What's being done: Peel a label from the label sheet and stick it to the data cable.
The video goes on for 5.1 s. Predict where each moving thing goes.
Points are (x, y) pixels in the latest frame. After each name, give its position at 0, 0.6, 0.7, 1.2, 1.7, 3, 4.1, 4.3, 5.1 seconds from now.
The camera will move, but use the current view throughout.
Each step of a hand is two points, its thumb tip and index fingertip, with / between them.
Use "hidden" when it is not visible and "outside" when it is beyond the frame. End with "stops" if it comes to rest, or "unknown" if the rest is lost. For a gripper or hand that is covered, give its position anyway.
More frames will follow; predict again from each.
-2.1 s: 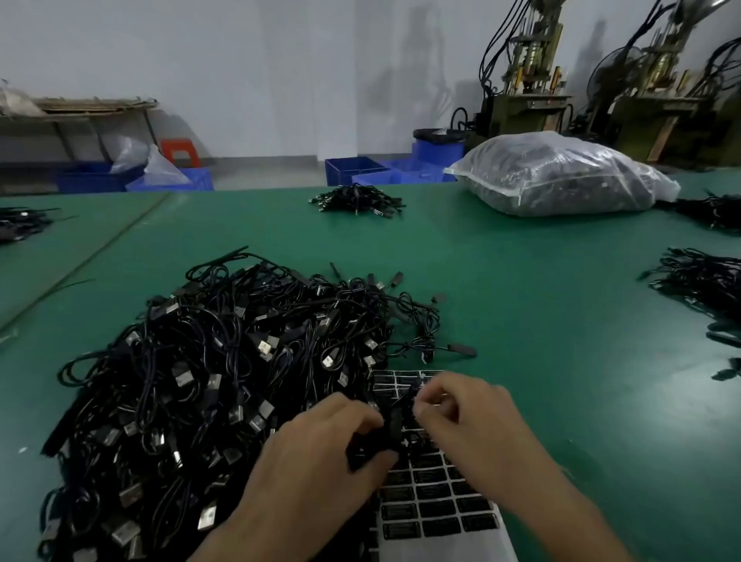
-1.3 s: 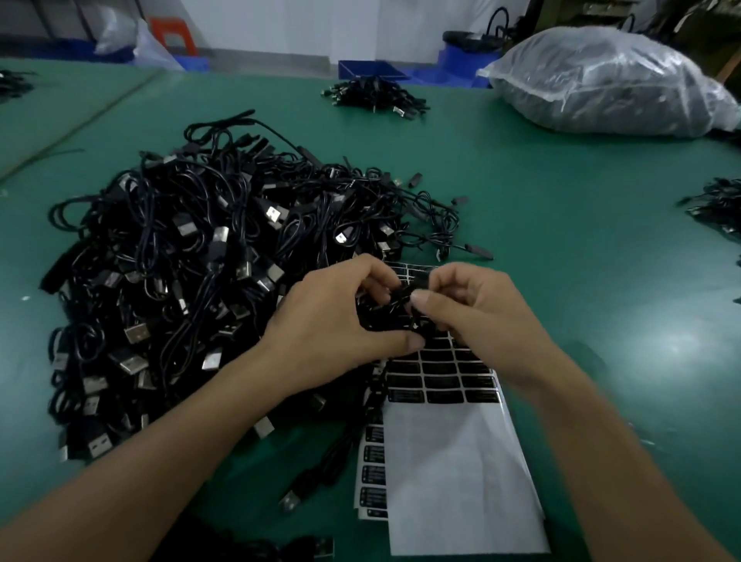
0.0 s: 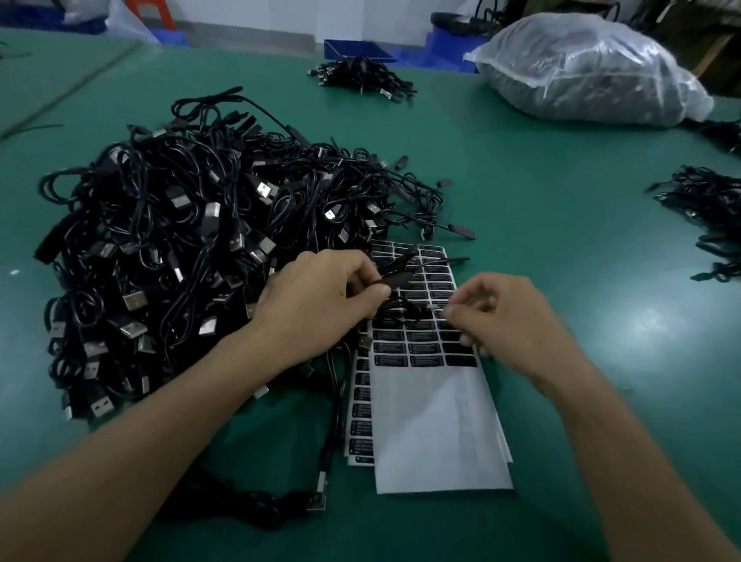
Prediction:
black bundled USB cable: (335, 411) (333, 438) (333, 435) (339, 435) (338, 444) (332, 447) (352, 420) (353, 417) (355, 407)
small black printed label: (461, 360) (461, 360) (461, 360) (461, 360) (461, 360) (436, 334) (410, 272) (407, 281) (397, 260)
left hand: (387, 282)/(379, 292) (414, 313)/(403, 316) (412, 310)/(402, 314) (422, 310)/(391, 320) (459, 365)/(398, 322) (446, 366)/(416, 327) (391, 277)/(396, 286) (409, 288)/(401, 294) (385, 265)/(387, 281)
right hand: (443, 308)/(450, 308) (445, 310)/(455, 295) (443, 317)/(452, 292) (454, 366)/(450, 276) (443, 330)/(443, 268) (426, 342)/(415, 339) (418, 276)/(414, 226) (411, 289)/(415, 232) (399, 274)/(400, 272)

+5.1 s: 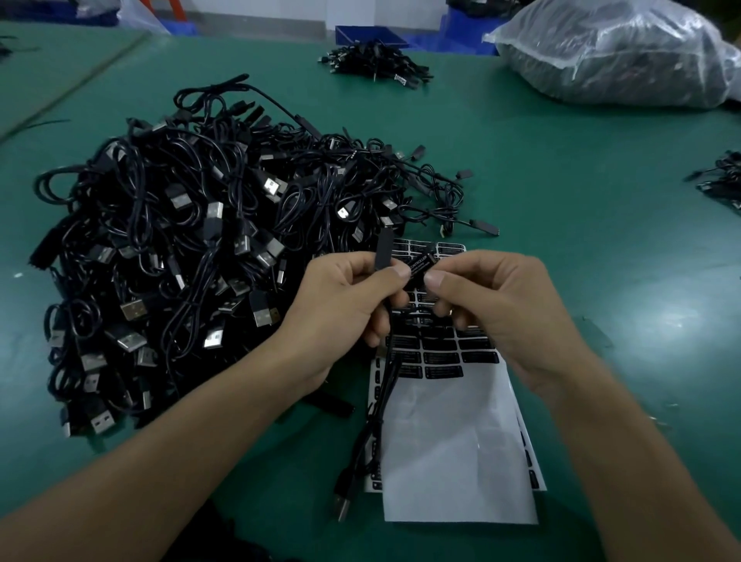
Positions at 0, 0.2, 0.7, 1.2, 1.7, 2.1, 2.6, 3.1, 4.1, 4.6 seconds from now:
small black printed label: (421, 267) (422, 266) (435, 258) (436, 259) (438, 263) (430, 264) (421, 269) (415, 275) stops
left hand: (404, 267)/(407, 285) (405, 270)/(410, 282) (383, 267)/(413, 267) (400, 291)/(411, 282) (402, 298)/(403, 290) (404, 300)/(405, 292) (412, 308)/(408, 297) (410, 303)/(410, 296) (410, 306)/(406, 295) (411, 305)/(414, 298)
right hand: (420, 277)/(422, 276) (423, 270)/(428, 271) (444, 255)/(445, 260) (433, 265)/(452, 255) (436, 263)/(450, 258) (430, 265)/(439, 262) (419, 274)/(432, 268) (416, 275)/(423, 275) (412, 274)/(426, 268) (413, 272)/(427, 268)

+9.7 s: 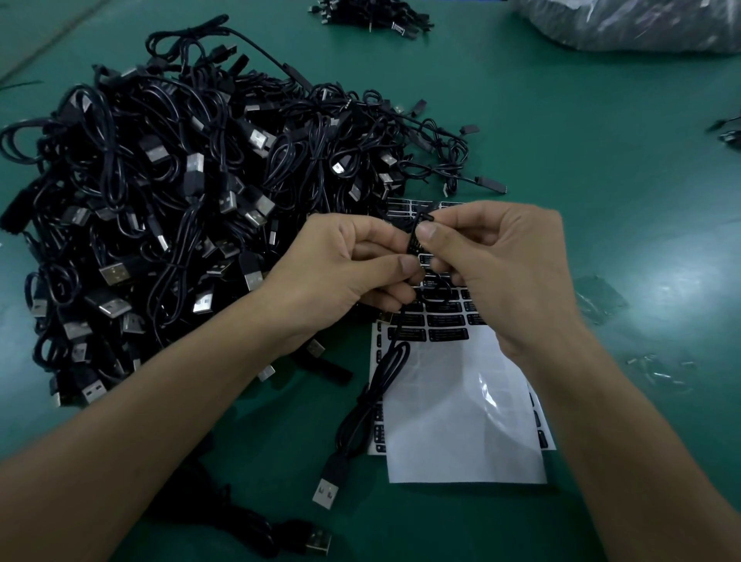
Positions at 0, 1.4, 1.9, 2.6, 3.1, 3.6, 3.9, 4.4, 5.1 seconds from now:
black bundled USB cable: (367, 396) (365, 399) (365, 398) (360, 404) (363, 403) (360, 403) (349, 402) (354, 396) (354, 392)
left hand: (417, 267)/(416, 255) (419, 268)/(418, 261) (414, 266)/(425, 264) (415, 266)/(420, 281) (411, 267)/(421, 276) (411, 261)/(422, 274) (425, 255)/(406, 270) (398, 252)/(416, 256) (399, 255)/(409, 256)
right hand: (415, 222)/(429, 222) (411, 228)/(424, 224) (411, 230)/(427, 227) (412, 246)/(429, 231) (419, 243)/(427, 220) (412, 250)/(423, 229) (418, 234)/(419, 244) (434, 218)/(429, 251) (417, 249)/(422, 215)

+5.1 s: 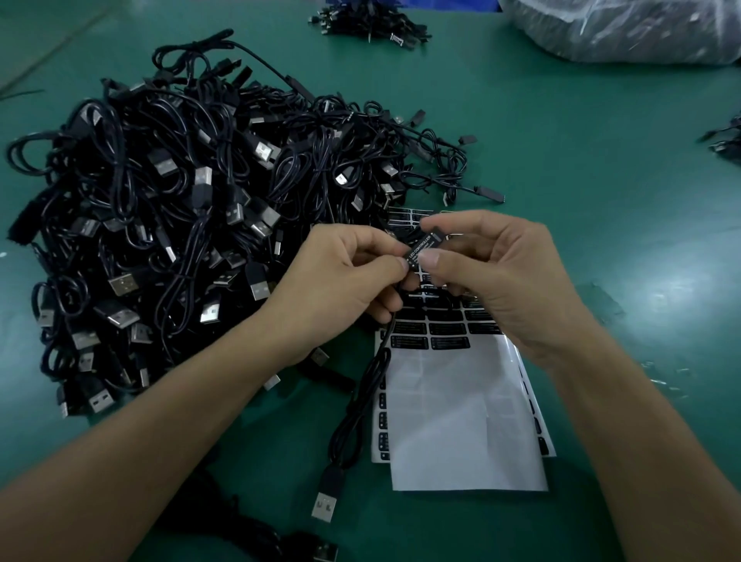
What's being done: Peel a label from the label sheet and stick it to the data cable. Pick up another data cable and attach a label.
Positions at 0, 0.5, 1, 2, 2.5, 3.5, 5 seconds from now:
black bundled USB cable: (360, 400) (358, 405) (344, 363) (513, 155) (513, 165) (512, 159) (512, 159)
black bundled USB cable: (474, 190) (474, 190) (474, 190) (474, 190) (474, 190) (455, 191) (373, 222)
small black printed label: (423, 247) (418, 252) (351, 169) (504, 66) (480, 123) stops
left hand: (402, 264)/(412, 265) (419, 267)/(418, 270) (360, 186)/(352, 205) (350, 189)/(363, 196) (356, 192)/(366, 204) (358, 208)/(356, 205) (387, 225)/(395, 217)
right hand: (420, 258)/(425, 225) (427, 245)/(421, 237) (345, 316)/(358, 303) (505, 158)/(500, 168) (518, 159)/(519, 168) (444, 192)/(439, 186) (347, 284)/(360, 254)

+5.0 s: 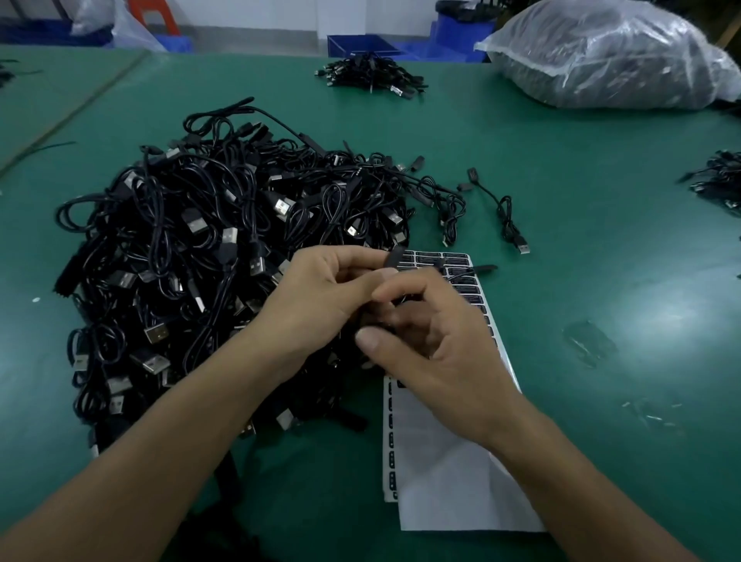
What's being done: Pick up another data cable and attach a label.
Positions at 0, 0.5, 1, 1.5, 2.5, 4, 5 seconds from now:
black bundled USB cable: (384, 273) (393, 279) (403, 295) (423, 342) hidden hidden (403, 289)
white sheet of black labels: (440, 446) (440, 446) (440, 446) (440, 446) (464, 381) (461, 391) (442, 381)
small black printed label: (457, 377) (457, 377) (457, 377) (457, 377) (457, 377) (468, 360) (492, 327)
left hand: (396, 273)/(402, 265) (395, 279)/(402, 280) (401, 294)/(413, 305) (403, 318)/(438, 326) (447, 358)/(441, 328) (458, 355)/(443, 354) (402, 270)/(412, 285)
right hand: (362, 332)/(374, 304) (472, 265)/(467, 270) (433, 379)/(444, 354) (456, 361)/(487, 338) (475, 384)/(460, 381) (448, 363)/(458, 388) (442, 257)/(431, 275)

